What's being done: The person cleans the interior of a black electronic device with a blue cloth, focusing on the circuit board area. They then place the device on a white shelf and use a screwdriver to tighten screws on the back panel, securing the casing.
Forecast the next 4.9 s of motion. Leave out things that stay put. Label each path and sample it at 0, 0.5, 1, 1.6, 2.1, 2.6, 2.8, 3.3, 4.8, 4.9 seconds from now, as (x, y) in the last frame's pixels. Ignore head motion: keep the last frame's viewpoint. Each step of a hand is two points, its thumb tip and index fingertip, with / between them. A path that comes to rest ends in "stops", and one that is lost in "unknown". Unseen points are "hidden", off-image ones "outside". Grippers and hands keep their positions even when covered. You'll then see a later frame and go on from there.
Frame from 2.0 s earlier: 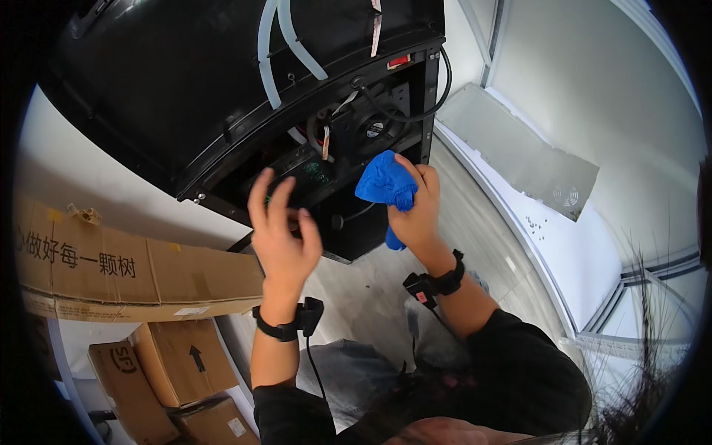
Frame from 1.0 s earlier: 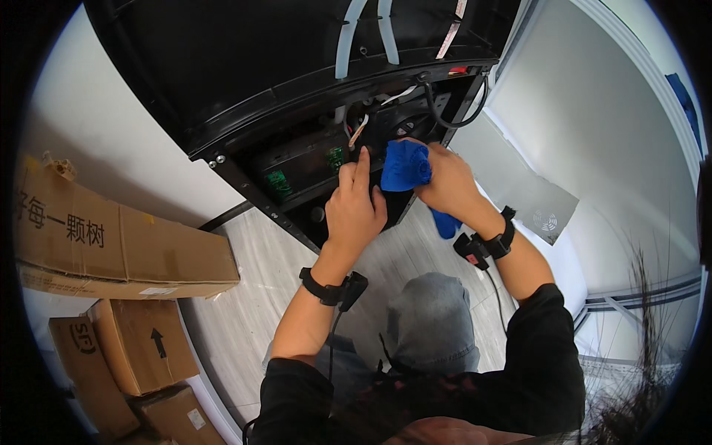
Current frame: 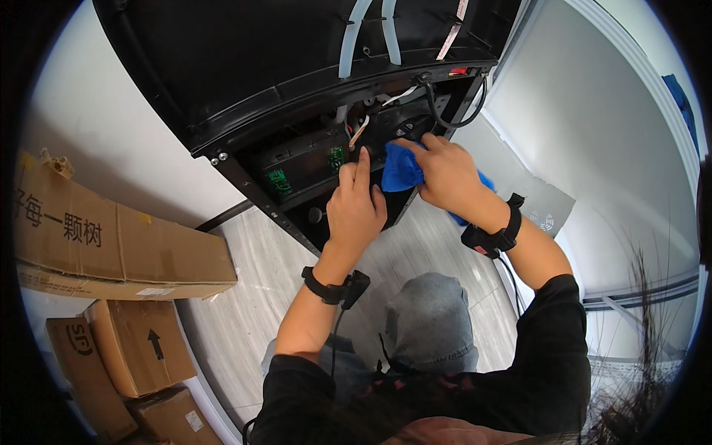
blue cleaning cloth: (402, 168) (398, 162) (418, 159) (435, 148) (425, 147) (424, 147) (404, 150) (401, 156) (418, 154) (419, 154)
right hand: (427, 180)/(401, 142) (410, 185)/(399, 153) (440, 177)/(421, 133) (444, 167)/(435, 125) (448, 164)/(429, 125) (434, 166)/(423, 123) (428, 167)/(403, 126) (420, 169)/(391, 136) (434, 169)/(418, 135) (436, 167)/(419, 133)

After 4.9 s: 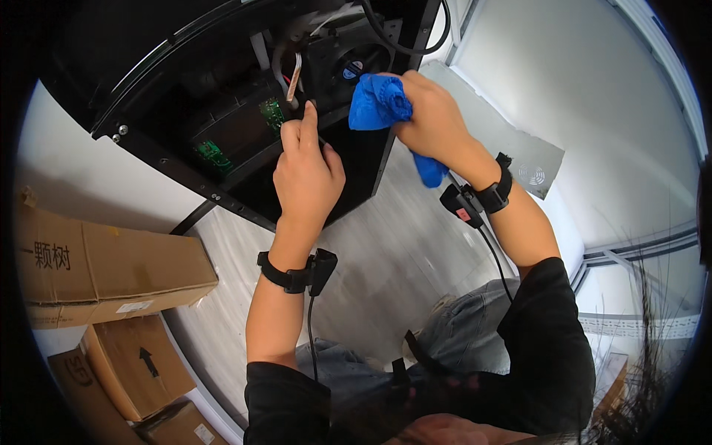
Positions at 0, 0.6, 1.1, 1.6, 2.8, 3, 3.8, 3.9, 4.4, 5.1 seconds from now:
blue cleaning cloth: (379, 103) (378, 104) (387, 97) (365, 123) (353, 136) (362, 134) (344, 148) (369, 133) (280, 219) (281, 230)
left hand: (327, 148)/(311, 104) (331, 148)/(313, 106) (331, 150)/(314, 106) (326, 153)/(310, 109) (329, 159)/(314, 107) (331, 159)/(313, 108) (284, 185)/(275, 145) (286, 180)/(276, 142) (234, 204)/(212, 191) (238, 214)/(236, 201)
right hand: (402, 117)/(375, 78) (406, 117)/(379, 79) (408, 117)/(386, 79) (391, 135)/(368, 95) (370, 156)/(347, 113) (381, 148)/(362, 104) (359, 163)/(351, 118) (371, 156)/(365, 111) (287, 220)/(269, 195) (287, 227)/(265, 219)

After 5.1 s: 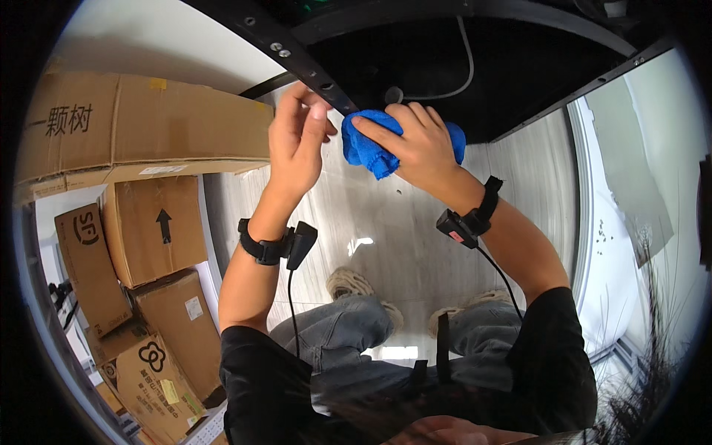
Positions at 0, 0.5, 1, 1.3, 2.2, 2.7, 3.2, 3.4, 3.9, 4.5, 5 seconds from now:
blue cleaning cloth: (372, 144) (369, 126) (383, 147) (399, 160) (401, 159) (401, 151) (377, 135) (381, 139) (379, 129) (402, 162) (410, 165)
left hand: (317, 103)/(321, 85) (333, 123)/(333, 92) (339, 119)/(348, 98) (382, 109)/(354, 81) (378, 115)/(349, 81) (378, 116)/(350, 81) (349, 135)/(346, 91) (356, 140)/(355, 93) (372, 122)/(364, 101) (388, 140)/(378, 132) (386, 141)/(377, 135)
right hand: (381, 142)/(355, 121) (380, 137)/(353, 99) (399, 141)/(367, 128) (412, 151)/(383, 141) (415, 158)/(387, 143) (401, 152)/(384, 132) (386, 145)/(363, 116) (390, 148)/(366, 119) (391, 139)/(366, 107) (417, 160)/(391, 147) (418, 164)/(402, 156)

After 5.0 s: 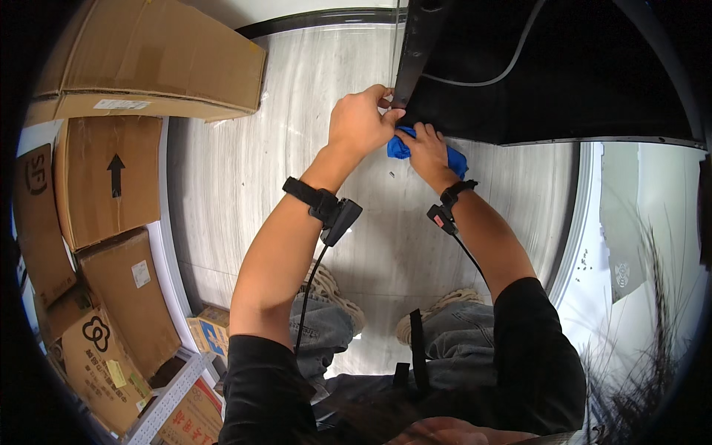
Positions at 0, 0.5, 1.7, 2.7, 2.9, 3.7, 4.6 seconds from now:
blue cleaning cloth: (403, 144) (410, 145) (478, 145) (651, 142) (623, 146) (588, 145) (583, 157)
left hand: (396, 111)/(386, 101) (398, 124)/(382, 107) (395, 156)/(393, 141) (658, 121)/(654, 109) (666, 125)/(654, 111) (631, 130)/(622, 121) (532, 145)/(543, 131)
right hand: (413, 145)/(396, 131) (425, 151)/(413, 126) (480, 159)/(477, 138) (636, 163)/(671, 150) (614, 160)/(643, 141) (583, 164)/(605, 143) (580, 166)/(602, 152)

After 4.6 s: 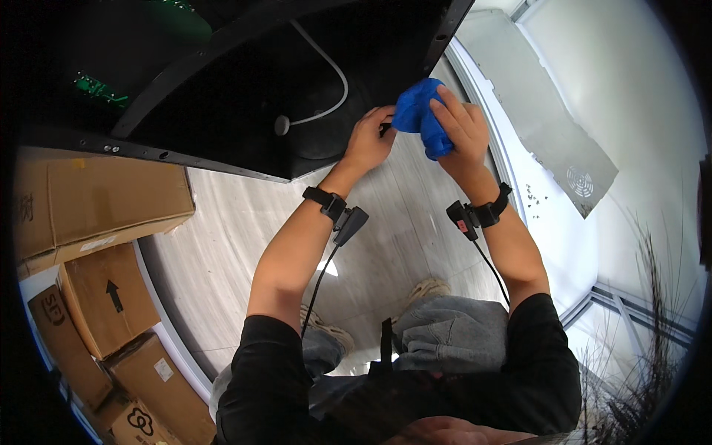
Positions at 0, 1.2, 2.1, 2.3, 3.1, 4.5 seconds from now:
blue cleaning cloth: (421, 113) (403, 140) (398, 148) (393, 151) (386, 157) (349, 155)
left hand: (394, 130)/(398, 111) (385, 121)/(387, 116) (396, 120)/(386, 121) (397, 119)/(385, 121) (393, 122)/(387, 122) (290, 194)/(286, 184)
right hand: (433, 121)/(429, 97) (414, 152)/(400, 129) (408, 158)/(393, 139) (406, 160)/(390, 142) (398, 164)/(386, 151) (360, 161)/(356, 146)

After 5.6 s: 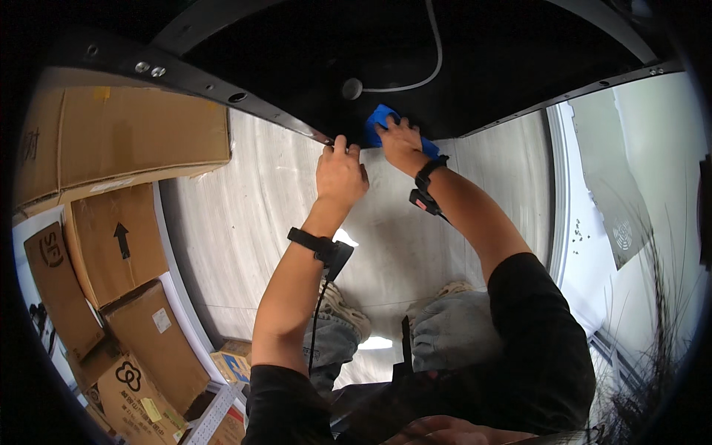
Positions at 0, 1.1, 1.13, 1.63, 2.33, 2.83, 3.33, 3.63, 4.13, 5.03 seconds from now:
blue cleaning cloth: (382, 122) (426, 93) (426, 90) (402, 123) (371, 102) (418, 108) (372, 129) (401, 127) (403, 128) (436, 121)
right hand: (390, 141)/(380, 127) (427, 106)/(429, 101) (428, 104)/(428, 97) (415, 140)/(402, 123) (371, 121)/(361, 104) (426, 123)/(418, 105) (379, 149)/(366, 138) (354, 130)/(357, 119) (357, 130)/(359, 121) (431, 144)/(438, 116)

